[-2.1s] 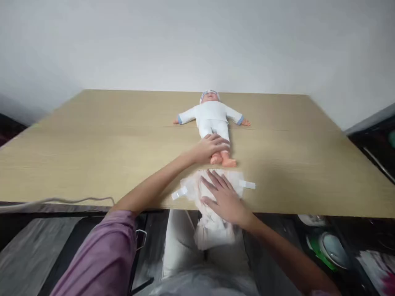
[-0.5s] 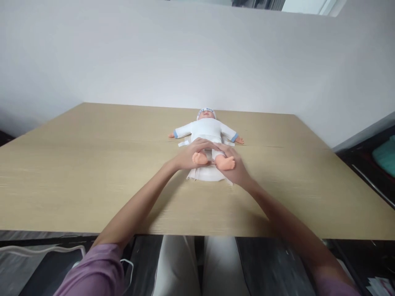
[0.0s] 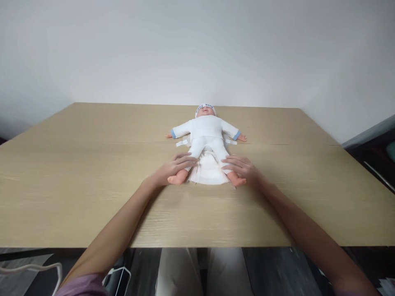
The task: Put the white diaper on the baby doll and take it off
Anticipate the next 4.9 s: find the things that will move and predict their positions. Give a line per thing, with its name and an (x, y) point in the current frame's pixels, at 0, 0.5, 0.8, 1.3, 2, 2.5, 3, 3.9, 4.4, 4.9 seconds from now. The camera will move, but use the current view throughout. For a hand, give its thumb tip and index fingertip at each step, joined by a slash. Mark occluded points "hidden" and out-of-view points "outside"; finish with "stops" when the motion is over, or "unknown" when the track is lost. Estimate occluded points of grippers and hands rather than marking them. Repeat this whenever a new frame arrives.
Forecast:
baby doll in white clothes: (207, 138) (207, 138) (208, 151) stops
white diaper: (208, 164) (208, 164) (208, 164) (210, 162) (208, 150) (209, 159) (210, 160) (210, 162) (205, 161) (205, 161)
left hand: (188, 177)/(198, 166) (184, 176)/(200, 170) (188, 173)/(200, 170) (199, 159)/(199, 161) (199, 136)/(199, 137) (189, 135)/(187, 135) (225, 156)/(223, 147) (207, 150)/(208, 141) (184, 161)/(178, 160) (180, 148)/(176, 157)
right hand: (233, 171)/(223, 170) (234, 169)/(223, 170) (233, 170)/(222, 166) (227, 163)/(219, 162) (216, 134)/(215, 138) (235, 156)/(238, 153) (237, 161)/(242, 163) (220, 165)/(216, 150) (198, 151)/(199, 150) (194, 154)/(198, 149)

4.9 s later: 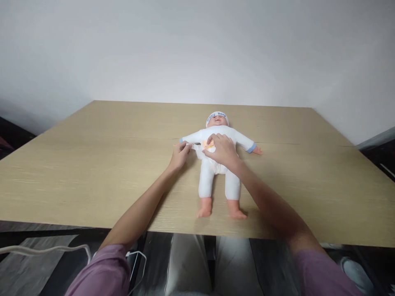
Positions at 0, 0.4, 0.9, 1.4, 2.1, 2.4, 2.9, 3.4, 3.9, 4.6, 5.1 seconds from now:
left hand: (192, 144)/(188, 153) (212, 140)/(206, 148) (211, 143)/(206, 143) (217, 183)/(213, 184) (216, 170)/(213, 171) (217, 170)/(213, 172) (216, 169)/(208, 163) (215, 165)/(210, 166) (213, 160)/(208, 167) (196, 152)/(196, 153) (198, 142)/(192, 135)
right hand: (205, 150)/(209, 145) (206, 148)/(207, 138) (213, 143)/(209, 139) (224, 188)/(224, 187) (222, 178)/(223, 172) (221, 178)/(223, 173) (224, 171)/(230, 165) (226, 167)/(229, 169) (228, 166)/(230, 166) (246, 155)/(243, 157) (237, 142)/(240, 138)

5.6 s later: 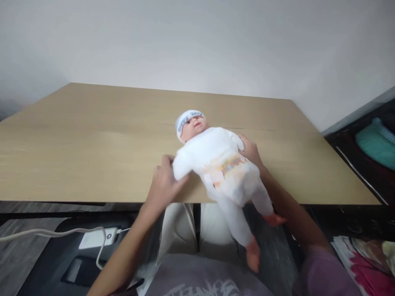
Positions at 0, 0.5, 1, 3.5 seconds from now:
baby doll in white clothes: (227, 169) outside outside outside
white diaper: (235, 180) outside outside (222, 217)
left hand: (189, 172)/(178, 163) outside outside outside
right hand: (231, 145)/(231, 140) (227, 242)/(222, 234) (231, 281)/(228, 269) (232, 232)/(234, 229)

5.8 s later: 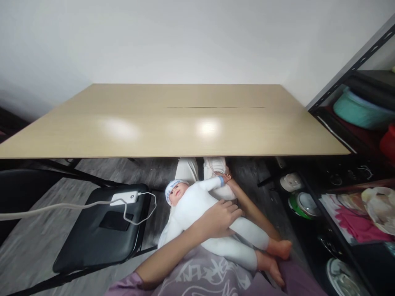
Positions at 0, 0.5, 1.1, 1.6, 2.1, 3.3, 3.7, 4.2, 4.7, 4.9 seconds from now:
baby doll in white clothes: (213, 220) (213, 219) (212, 219) (206, 226) (219, 207) (208, 130) (207, 110) (206, 104) (207, 99) (207, 99)
left hand: (235, 231)/(241, 218) (235, 233)/(242, 217) (235, 235)/(243, 223) (180, 232)/(178, 228) (185, 201)/(182, 186) (187, 123)/(183, 120) (188, 104)/(183, 103) (188, 103)/(183, 98) (182, 106)/(176, 101) (187, 125)/(183, 120)

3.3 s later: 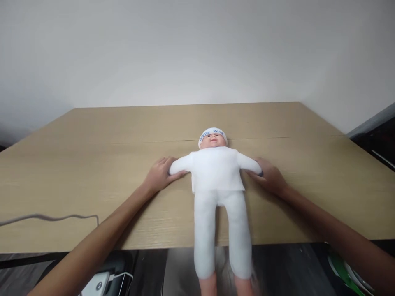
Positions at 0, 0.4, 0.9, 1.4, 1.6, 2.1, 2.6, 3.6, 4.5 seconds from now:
baby doll in white clothes: (218, 185) (213, 144) (212, 135) stops
white diaper: (240, 281) (240, 281) (240, 281) (240, 281) (240, 281) (243, 282) outside (231, 263) (223, 232)
left hand: (185, 172)/(179, 164) (187, 137)/(181, 134) (187, 135)/(181, 127) (178, 144)/(171, 136) (185, 189)/(179, 175) (233, 282)/(224, 273) outside (228, 276)/(227, 252) (198, 184)/(217, 169)
right hand: (248, 169)/(249, 165) (238, 138)/(238, 131) (234, 132)/(235, 124) (243, 141)/(247, 128) (251, 166)/(252, 148) (265, 271)/(262, 268) outside (250, 261)/(264, 247) (217, 231)/(209, 202)

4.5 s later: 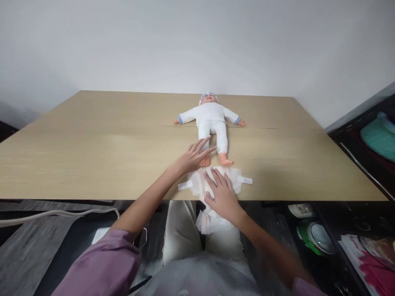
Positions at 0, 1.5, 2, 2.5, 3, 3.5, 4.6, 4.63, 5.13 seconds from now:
white diaper: (214, 197) hidden hidden (211, 149) (211, 149) (211, 149) (209, 137) (209, 134) (207, 131)
left hand: (197, 160)/(212, 149) (221, 109)/(219, 101) (217, 118)/(217, 108) (210, 145)/(211, 131) (194, 157)/(200, 147) (192, 155)/(201, 152) (200, 128)/(199, 132) (200, 125)/(199, 130) (201, 114)/(199, 118)

